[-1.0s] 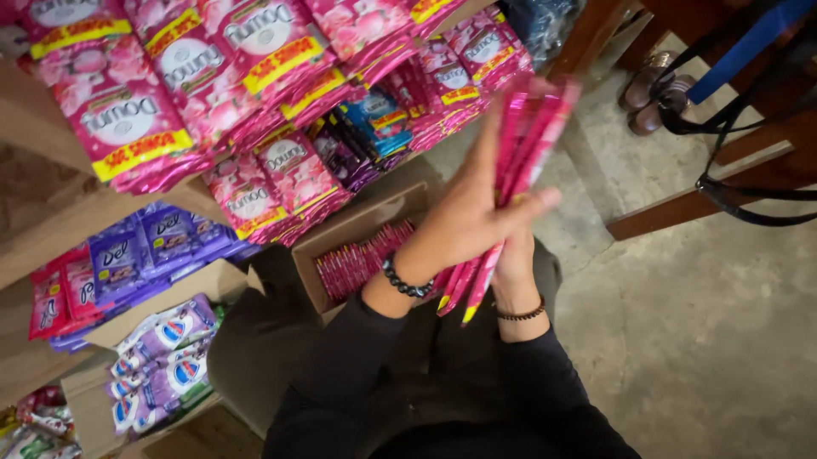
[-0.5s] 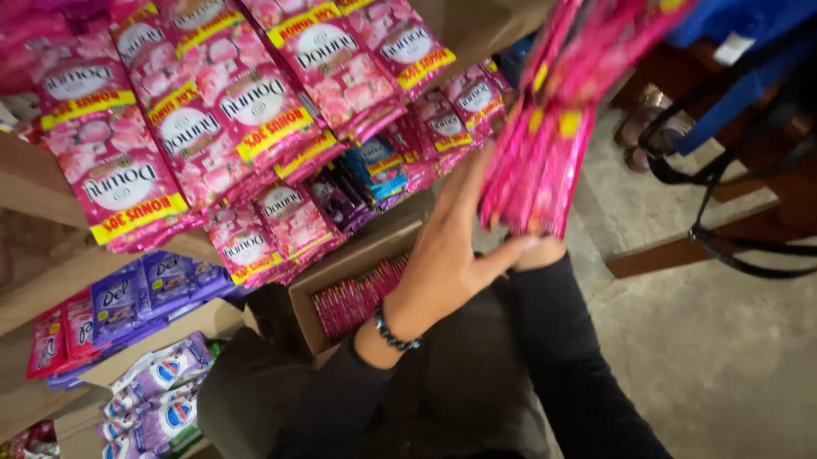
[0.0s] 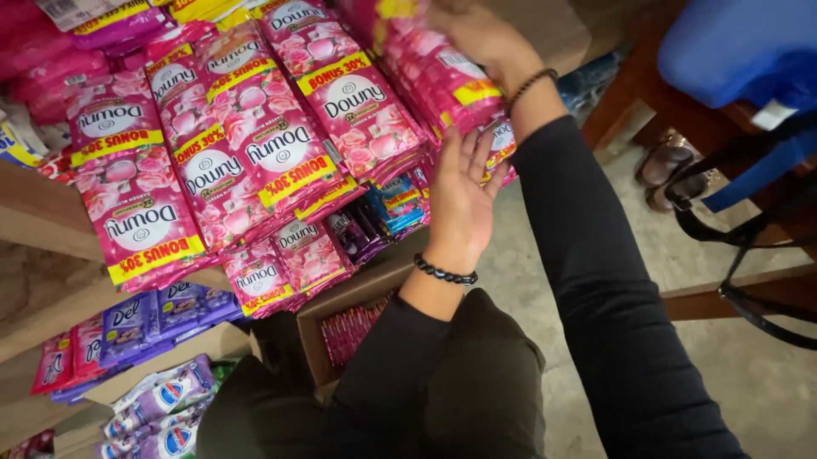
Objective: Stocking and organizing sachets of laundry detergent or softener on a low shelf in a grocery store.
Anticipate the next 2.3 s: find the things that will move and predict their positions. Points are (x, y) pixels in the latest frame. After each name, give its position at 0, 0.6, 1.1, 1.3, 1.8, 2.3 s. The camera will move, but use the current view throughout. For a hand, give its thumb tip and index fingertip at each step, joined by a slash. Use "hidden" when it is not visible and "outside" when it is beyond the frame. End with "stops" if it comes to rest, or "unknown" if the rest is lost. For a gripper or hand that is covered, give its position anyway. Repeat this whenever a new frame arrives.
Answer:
left hand: (451, 134)/(464, 123) (433, 130)/(463, 125) (411, 151)/(361, 57) (415, 147)/(363, 61) (416, 145)/(363, 55) (479, 280)/(481, 214)
right hand: (438, 4)/(431, 14) (387, 51)/(398, 16) (397, 46)/(415, 29) (395, 52)/(410, 33) (490, 11)/(464, 26) (587, 75)/(553, 78)

